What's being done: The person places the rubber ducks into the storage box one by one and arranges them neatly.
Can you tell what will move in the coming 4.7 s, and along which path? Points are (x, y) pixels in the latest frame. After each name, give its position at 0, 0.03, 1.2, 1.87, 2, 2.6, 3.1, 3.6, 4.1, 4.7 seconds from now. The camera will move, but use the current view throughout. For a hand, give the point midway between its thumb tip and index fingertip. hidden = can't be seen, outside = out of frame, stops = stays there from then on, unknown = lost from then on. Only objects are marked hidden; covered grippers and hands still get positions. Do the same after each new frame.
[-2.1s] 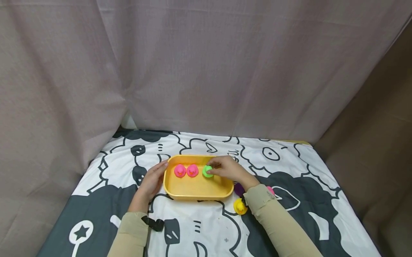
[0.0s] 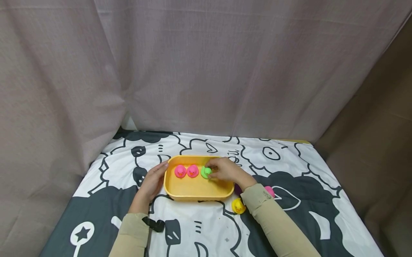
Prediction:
right hand: (213, 172) (213, 172) (216, 168) (233, 164) (235, 164) (246, 163) (256, 171) (250, 184) (248, 188) (249, 180)

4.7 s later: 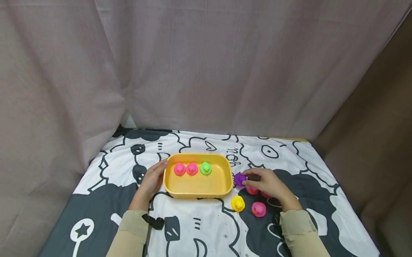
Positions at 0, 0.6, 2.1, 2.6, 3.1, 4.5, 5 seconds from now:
purple rubber duck: (240, 180) (233, 166) (216, 169) stops
right hand: (248, 178) (241, 165) (222, 169) (224, 168) (225, 165) (239, 164) (248, 169)

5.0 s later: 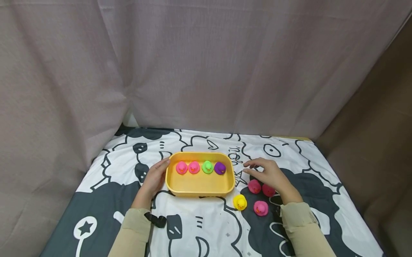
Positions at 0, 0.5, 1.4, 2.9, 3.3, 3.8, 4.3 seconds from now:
pink rubber duck: (254, 186) (254, 186) (254, 187) (255, 185) (253, 180) (249, 169) (237, 164)
right hand: (250, 168) (262, 177) (262, 184) (263, 183) (261, 178) (257, 167) (245, 162)

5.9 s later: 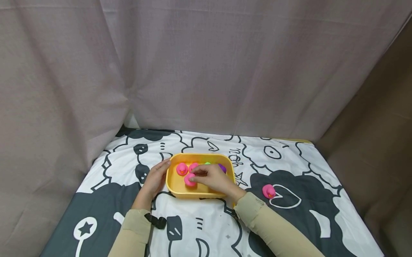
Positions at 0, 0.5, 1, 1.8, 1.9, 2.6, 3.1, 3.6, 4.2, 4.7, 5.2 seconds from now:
pink rubber duck: (191, 180) (186, 181) (183, 181) stops
right hand: (197, 176) (192, 177) (190, 177) (188, 182) (189, 182) (189, 182) (188, 181) (189, 179) (197, 172) (220, 170) (245, 173)

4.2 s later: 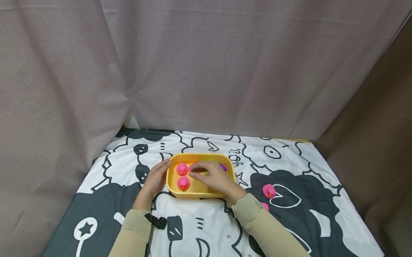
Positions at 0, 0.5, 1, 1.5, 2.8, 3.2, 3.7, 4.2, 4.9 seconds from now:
pink rubber duck: (269, 191) (269, 191) (269, 191) (269, 191) (269, 191) (268, 191) (268, 190) (268, 187) (265, 180)
right hand: (197, 172) (220, 170) (245, 172) (270, 174) (277, 186) (276, 188) (275, 187) (276, 182) (273, 176)

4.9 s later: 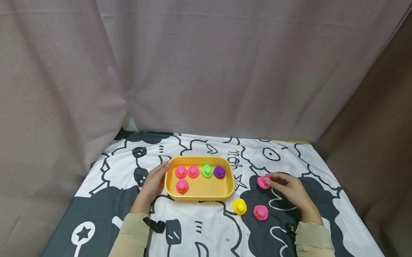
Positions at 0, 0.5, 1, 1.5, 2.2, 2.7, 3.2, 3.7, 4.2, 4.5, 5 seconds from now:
pink rubber duck: (264, 182) (257, 178) (249, 176) (238, 175) (219, 183) (203, 189) (197, 186) stops
right hand: (272, 178) (264, 175) (256, 172) (245, 171) (225, 179) (209, 185) (202, 182) (202, 183) stops

